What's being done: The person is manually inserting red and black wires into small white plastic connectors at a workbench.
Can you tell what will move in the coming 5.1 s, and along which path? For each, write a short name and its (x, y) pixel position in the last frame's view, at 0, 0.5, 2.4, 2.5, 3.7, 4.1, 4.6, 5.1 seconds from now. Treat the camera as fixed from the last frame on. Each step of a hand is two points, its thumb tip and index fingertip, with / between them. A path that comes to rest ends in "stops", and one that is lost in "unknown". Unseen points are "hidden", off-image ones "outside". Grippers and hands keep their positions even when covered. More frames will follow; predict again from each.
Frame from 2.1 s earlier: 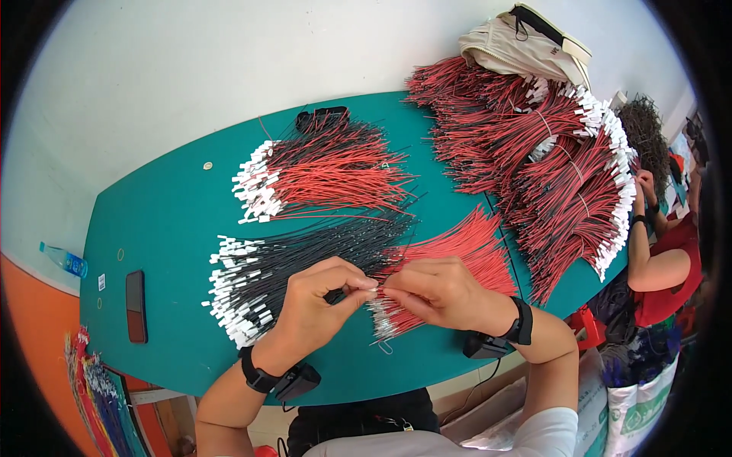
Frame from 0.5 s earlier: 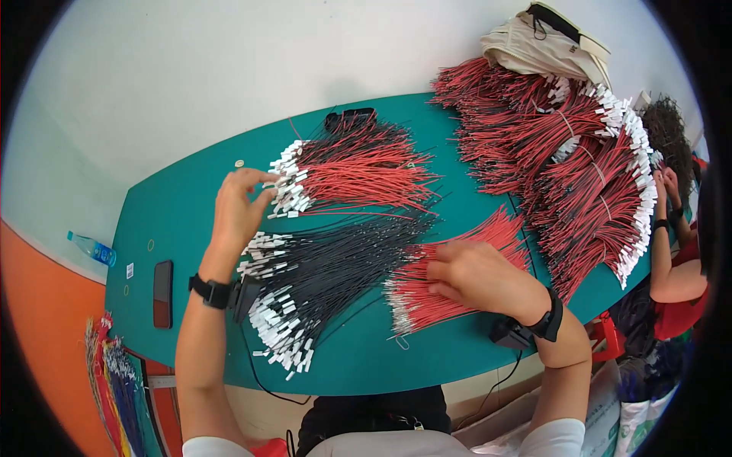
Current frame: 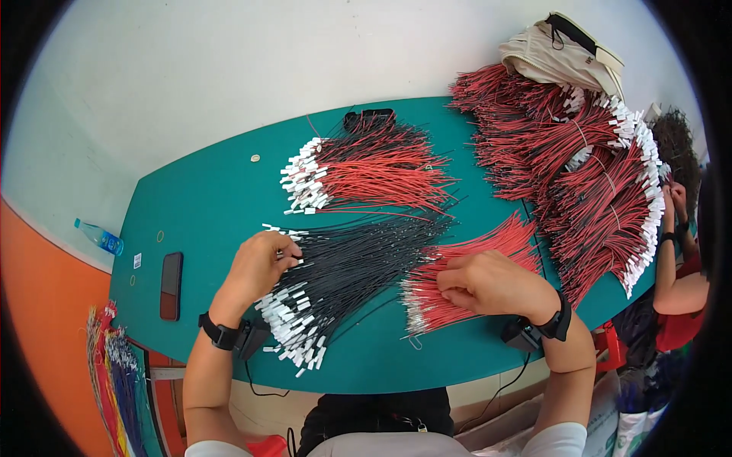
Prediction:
black wire with white connector: hidden (308, 241) (374, 308) stops
left hand: (290, 261)/(293, 253) (289, 259)/(289, 252) (393, 266)/(400, 262) (392, 267)/(400, 263) (393, 267)/(401, 265) (399, 276)/(407, 272) stops
right hand: (453, 296)/(454, 290) (447, 291)/(447, 284) (441, 273)/(441, 265) (441, 273)/(441, 265) (440, 277)/(444, 274) (437, 280)/(439, 277) (434, 282)/(436, 277) (430, 283)/(429, 279)

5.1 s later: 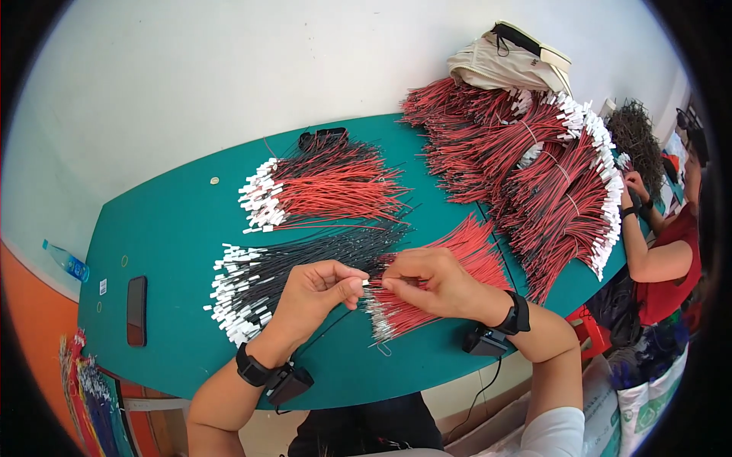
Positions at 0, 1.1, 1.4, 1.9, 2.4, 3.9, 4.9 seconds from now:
black wire with white connector: (339, 319) (363, 231) (313, 173) hidden hidden hidden hidden
red wire: (381, 282) (370, 227) (313, 178) hidden hidden hidden hidden
black wire with white connector: hidden hidden hidden hidden (274, 246) (338, 323) (339, 320)
left hand: (360, 282)/(367, 278) (315, 227)/(318, 224) (256, 174)/(258, 176) (235, 264)/(238, 258) (243, 259)/(240, 256) (355, 291)/(354, 275) (354, 291)/(354, 277)
right hand: (390, 288)/(389, 284) (399, 239)/(400, 232) (397, 285)/(399, 274) (408, 300)/(409, 293) (403, 299)/(397, 294) (394, 285)/(393, 281) (395, 285)/(395, 282)

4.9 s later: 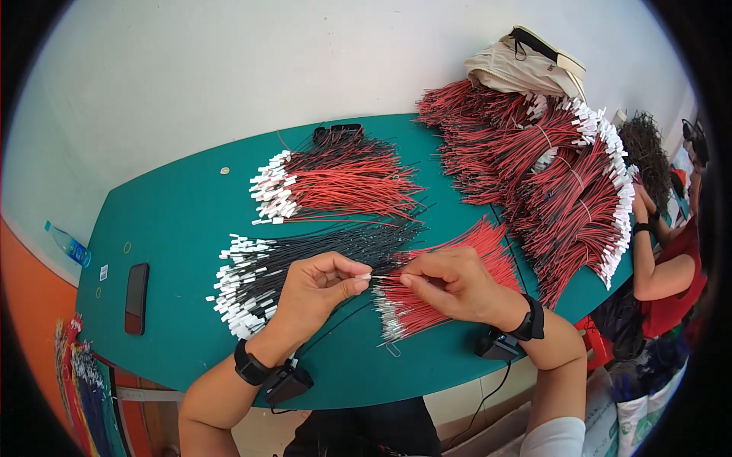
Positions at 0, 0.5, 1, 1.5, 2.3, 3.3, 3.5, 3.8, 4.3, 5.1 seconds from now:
black wire with white connector: (348, 316) (353, 313) (358, 309) (422, 254) (420, 251) (348, 174) (327, 176) hidden hidden hidden
red wire: (395, 276) (395, 278) (392, 286) (391, 288) (390, 293) (358, 192) (327, 181) hidden hidden hidden
right hand: (408, 283)/(409, 279) (407, 285)/(409, 283) (402, 292)/(404, 286) (399, 293)/(402, 293) (400, 299)/(397, 295) (416, 255)/(414, 247) (411, 290)/(411, 282) (425, 310)/(425, 303) (420, 297)/(417, 291) (412, 262)/(405, 259)

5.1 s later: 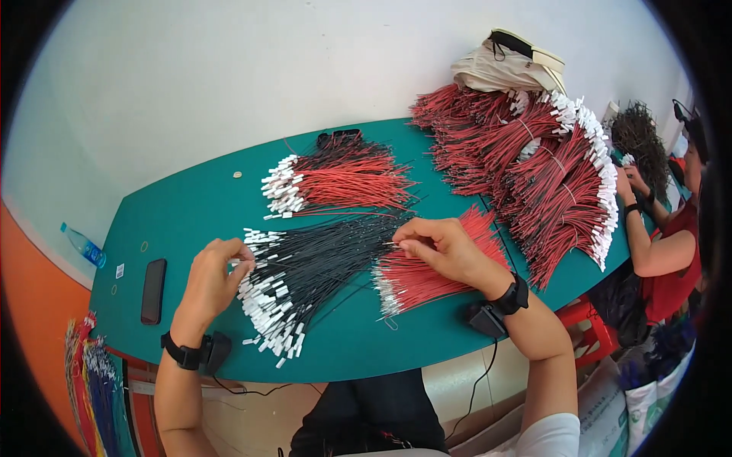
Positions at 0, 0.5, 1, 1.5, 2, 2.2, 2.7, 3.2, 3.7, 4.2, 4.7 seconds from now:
black wire with white connector: hidden (258, 276) (315, 233) (393, 242) (417, 239) (422, 237) (439, 261) (436, 258) (436, 257) (440, 270) (452, 286)
red wire: (395, 242) (397, 243) (402, 236) (397, 260) (392, 268) (394, 270) (389, 272) (388, 272) (388, 272) (386, 276) (386, 282)
left hand: (249, 267)/(244, 261) (236, 288)/(235, 271) (254, 230)/(268, 230) (370, 263)/(379, 261) (368, 278)/(376, 273) (370, 280)/(376, 274) (369, 280)/(370, 270) (371, 281)/(371, 270) (371, 281)/(370, 270) (373, 285)/(373, 275) (372, 289)/(374, 279)
right hand: (404, 244)/(398, 241) (407, 245)/(404, 244) (412, 239)/(410, 237) (404, 261)/(406, 259) (401, 271)/(403, 267) (401, 273)/(403, 268) (398, 279)/(396, 270) (397, 280)/(393, 271) (399, 280)/(395, 270) (395, 283)/(393, 273) (391, 287)/(393, 284)

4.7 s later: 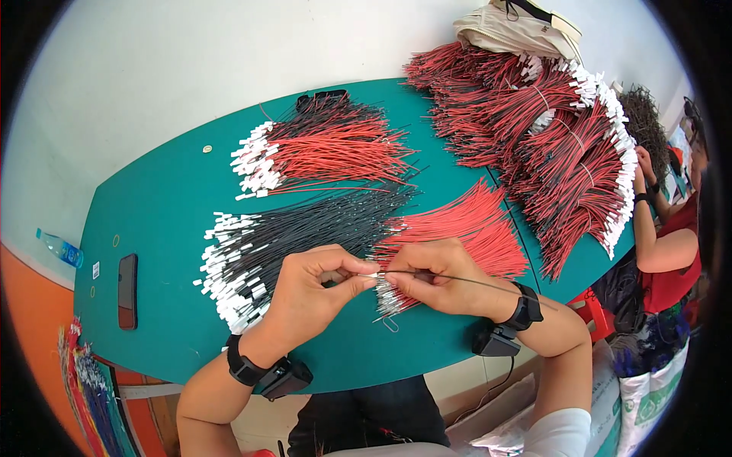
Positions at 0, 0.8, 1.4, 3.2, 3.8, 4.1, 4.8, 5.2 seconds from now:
black wire with white connector: (463, 280) (375, 187) hidden hidden hidden hidden hidden hidden
red wire: (385, 275) (377, 180) hidden hidden hidden hidden hidden hidden
black wire with white connector: hidden hidden hidden (389, 252) (392, 254) (432, 218) (410, 216) (327, 133)
red wire: hidden hidden hidden (392, 264) (392, 267) (390, 272) (385, 274) (327, 139)
left hand: (367, 283)/(370, 271) (322, 185)/(320, 179) (235, 251)/(234, 240) (369, 273)/(369, 253) (368, 277)/(368, 245) (372, 282)/(374, 246) (376, 283)/(379, 246) (276, 142)/(273, 137)
right hand: (391, 282)/(393, 278) (425, 208)/(425, 197) (421, 270)/(422, 264) (403, 271)/(404, 269) (404, 274)/(403, 272) (401, 278)/(400, 275) (394, 285)/(391, 279) (414, 253)/(410, 243)

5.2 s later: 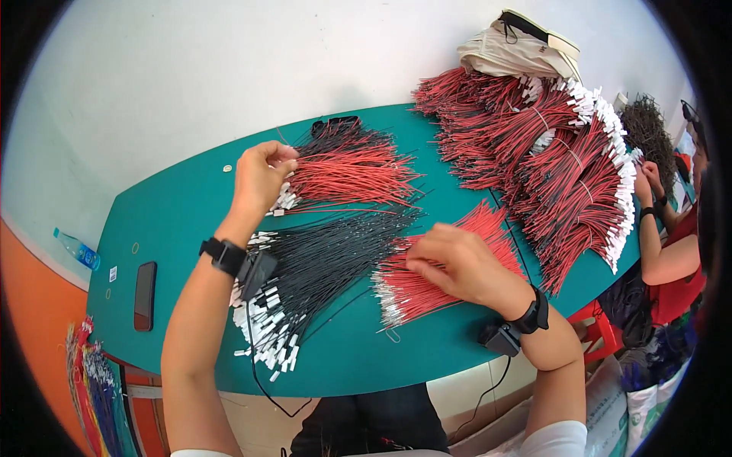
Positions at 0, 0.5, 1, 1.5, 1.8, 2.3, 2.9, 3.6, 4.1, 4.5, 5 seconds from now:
black wire with white connector: hidden hidden (285, 257) (344, 307) (345, 308) (426, 245) (426, 248) (427, 247) (425, 242) stops
red wire: hidden hidden (415, 243) (401, 268) (398, 271) (393, 281) (392, 281) (390, 285) (388, 287) stops
left hand: (295, 165)/(292, 160) (263, 290)/(260, 281) (257, 273)/(253, 267) (364, 270)/(368, 261) (371, 282)/(372, 271) (376, 290)/(372, 268) (376, 293)/(374, 264) (379, 294)/(379, 265) (380, 297)/(380, 271) stops
right hand: (418, 269)/(414, 260) (421, 283)/(421, 277) (425, 248)/(426, 247) (412, 274)/(412, 268) (408, 278)/(410, 271) (404, 290)/(402, 282) (403, 289)/(405, 282) (399, 293)/(399, 287) (398, 293)/(399, 289) (398, 296)/(400, 291) (396, 298)/(400, 294)

